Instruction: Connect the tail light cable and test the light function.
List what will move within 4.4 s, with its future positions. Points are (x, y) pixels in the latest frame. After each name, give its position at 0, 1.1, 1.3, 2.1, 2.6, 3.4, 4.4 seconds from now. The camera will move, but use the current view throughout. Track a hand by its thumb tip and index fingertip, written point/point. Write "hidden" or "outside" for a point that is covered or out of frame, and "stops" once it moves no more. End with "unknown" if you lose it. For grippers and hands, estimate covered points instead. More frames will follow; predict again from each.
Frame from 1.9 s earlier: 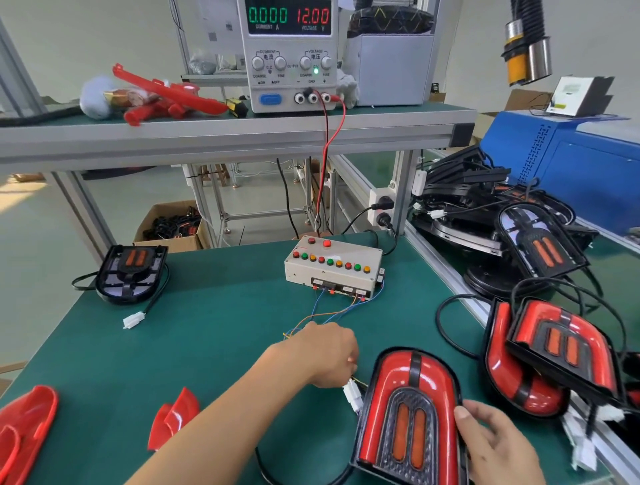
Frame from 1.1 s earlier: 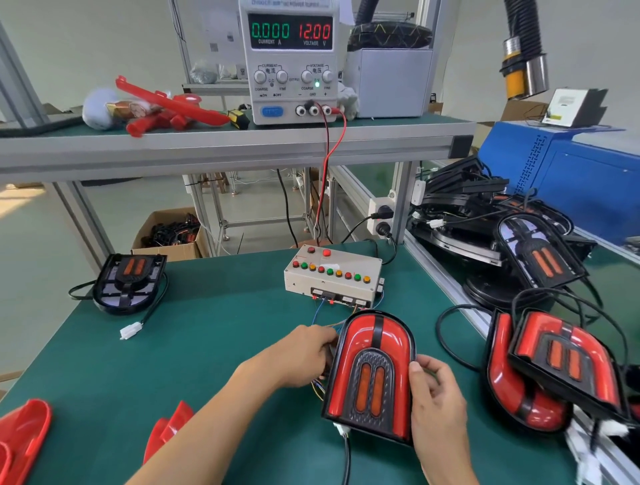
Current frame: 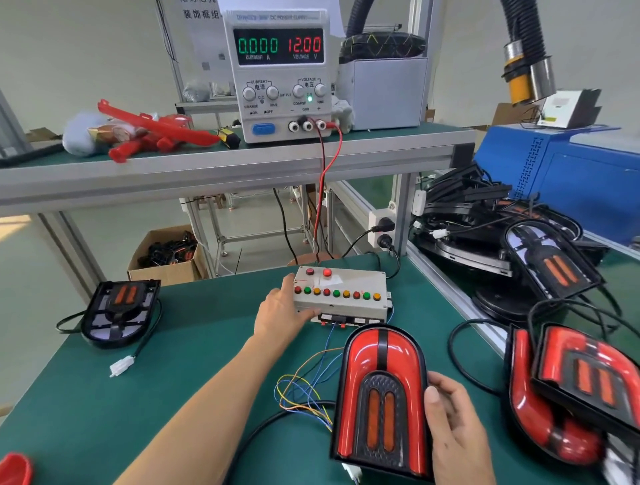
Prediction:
left hand: (320, 310)/(293, 279) (305, 324)/(304, 292) (304, 323)/(305, 293) (302, 323)/(303, 294) (314, 311)/(320, 284) (302, 323)/(321, 289) (356, 307)/(373, 280)

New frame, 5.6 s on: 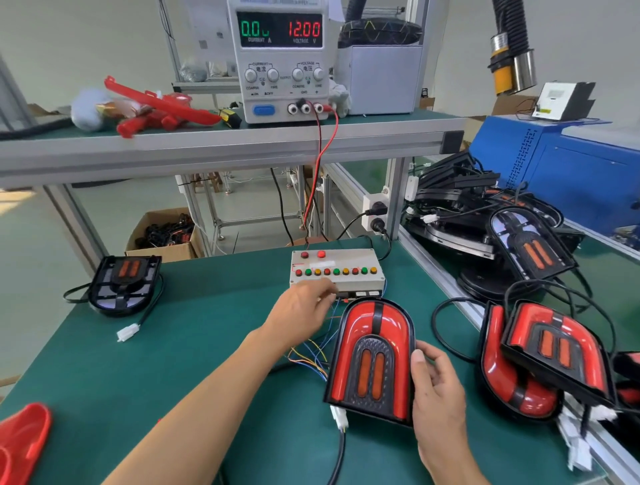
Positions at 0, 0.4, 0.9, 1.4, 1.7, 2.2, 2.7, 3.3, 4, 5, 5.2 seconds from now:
red and black tail light with cable: (372, 361) (405, 389) (404, 394) (397, 396) (393, 395) (389, 394) (388, 394) (389, 394) (391, 395) (411, 393) (432, 388)
colored test wires with white connector: (312, 356) (328, 359) (331, 344) (323, 359) (326, 366) (326, 366) (326, 366) (326, 366) (326, 366) (331, 351) (342, 344)
left hand: (329, 295)/(335, 292) (333, 341)/(331, 344) (338, 391)/(319, 394) (327, 415)/(336, 404) (325, 333)/(335, 330) (353, 290)/(363, 264) (348, 291)/(363, 265) (347, 292)/(364, 263) (341, 302)/(352, 302) (328, 388)/(344, 376) (339, 382)/(350, 376)
right hand: (415, 354)/(409, 345) (450, 386)/(443, 381) (452, 387)/(446, 384) (448, 388)/(444, 380) (439, 390)/(435, 381) (434, 389)/(429, 379) (434, 389)/(431, 375) (435, 390)/(431, 377) (435, 386)/(433, 376) (444, 380)/(460, 364) (336, 435)/(363, 424)

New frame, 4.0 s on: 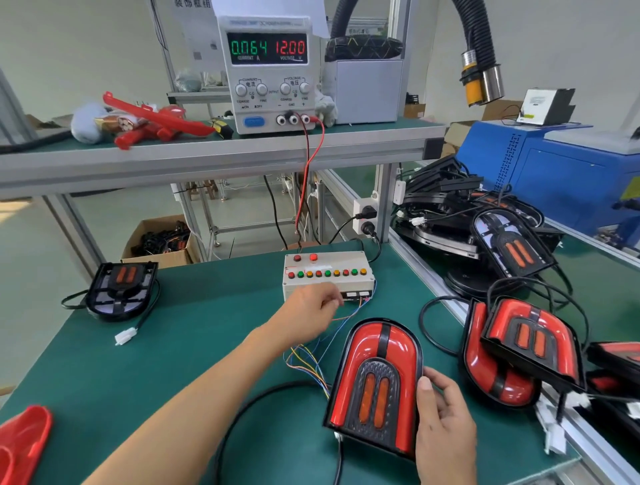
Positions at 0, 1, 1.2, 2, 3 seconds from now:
red and black tail light with cable: (376, 387) (395, 385) (411, 377) stops
colored test wires with white connector: (308, 360) (319, 345) (329, 338) (328, 337) (322, 338)
left hand: (331, 302)/(341, 302) (318, 382)/(333, 372) (328, 377)/(339, 371) (326, 391)/(321, 381) (320, 378)/(317, 373)
right hand: (419, 379)/(417, 369) (426, 372)/(443, 358) (325, 426)/(350, 415) (330, 386)/(350, 401) (336, 414)/(368, 423)

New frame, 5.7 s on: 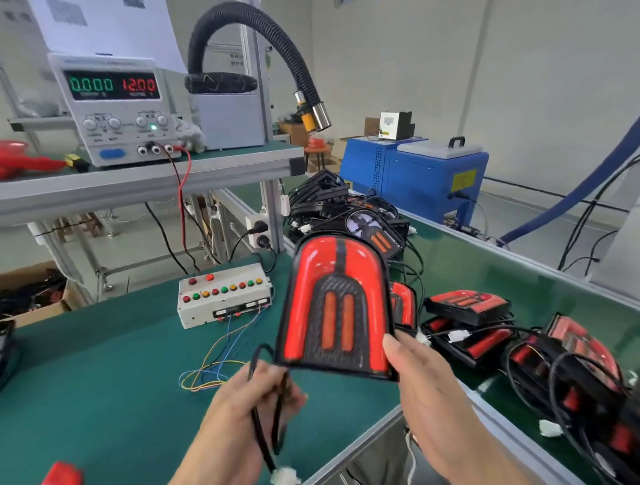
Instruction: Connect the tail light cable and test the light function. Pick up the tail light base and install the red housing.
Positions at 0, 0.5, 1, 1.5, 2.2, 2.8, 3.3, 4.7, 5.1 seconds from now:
red and black tail light with cable: (337, 308) (331, 342) (398, 262) (420, 288) (422, 291) (364, 303) stops
black tail light base with cable: (5, 350) (5, 350) (5, 350) (5, 350) (5, 350) (5, 350) (5, 350) (128, 366) (170, 460)
left hand: (291, 365)/(280, 374) (239, 335)/(266, 359) (343, 296)/(365, 297) (383, 309)/(390, 325) (362, 328)/(374, 343) (175, 342)/(187, 352) unknown
right hand: (381, 335)/(351, 324) (348, 393)/(318, 382) (417, 290)/(394, 293) (428, 288)/(423, 299) (442, 304)/(439, 327) (261, 449)/(264, 467) unknown

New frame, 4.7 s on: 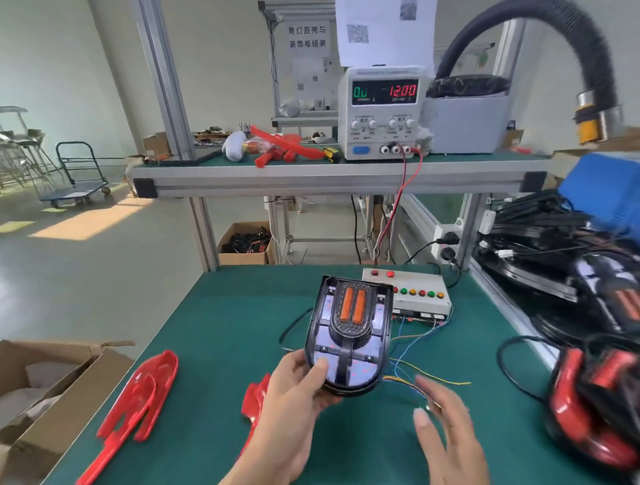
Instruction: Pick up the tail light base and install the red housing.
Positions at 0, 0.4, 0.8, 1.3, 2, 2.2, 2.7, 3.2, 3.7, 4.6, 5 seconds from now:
black tail light base with cable: (349, 334) (365, 425) (368, 454) (372, 448) (367, 450) (371, 453) (362, 461) (368, 454) (370, 454) stops
curved red housing piece: (261, 402) (261, 402) (261, 402) (256, 388) (291, 383) (365, 395) (362, 394) (355, 403) (352, 409) (359, 412) (359, 412)
left hand: (324, 366)/(326, 357) (319, 466)/(321, 440) (302, 427)/(314, 410) (302, 402)/(291, 407) (296, 409)/(275, 440) (377, 416)/(368, 458) (377, 401)/(378, 438) (295, 398)/(308, 422) (305, 406)/(327, 410) (317, 407)/(330, 410) (319, 407)/(333, 407)
right hand: (414, 416)/(409, 384) (423, 389)/(410, 370) (417, 443)/(424, 478) (414, 440)/(416, 466) (418, 444)/(419, 472) (418, 447)/(414, 438) (401, 446)/(401, 425) (395, 389)/(386, 388) (392, 403)/(382, 395) (399, 415)/(388, 405) (405, 418)/(392, 406)

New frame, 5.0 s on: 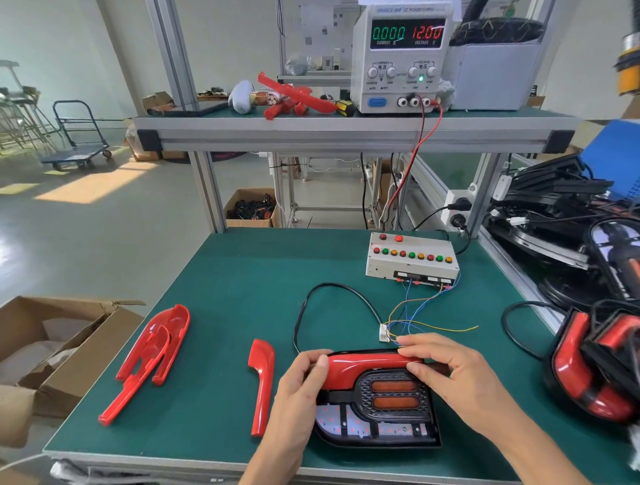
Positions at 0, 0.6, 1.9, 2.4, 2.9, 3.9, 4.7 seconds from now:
left hand: (327, 356)/(340, 356) (330, 362)/(343, 361) (344, 369)/(346, 360) (343, 372)/(347, 363) (349, 374)/(348, 365) (343, 369)/(351, 362) (337, 362)/(343, 374)
right hand: (409, 369)/(398, 357) (403, 365)/(399, 357) (402, 359)/(402, 344) (407, 356)/(396, 345) (401, 360)/(396, 352) (404, 358)/(398, 348) (403, 358)/(404, 357)

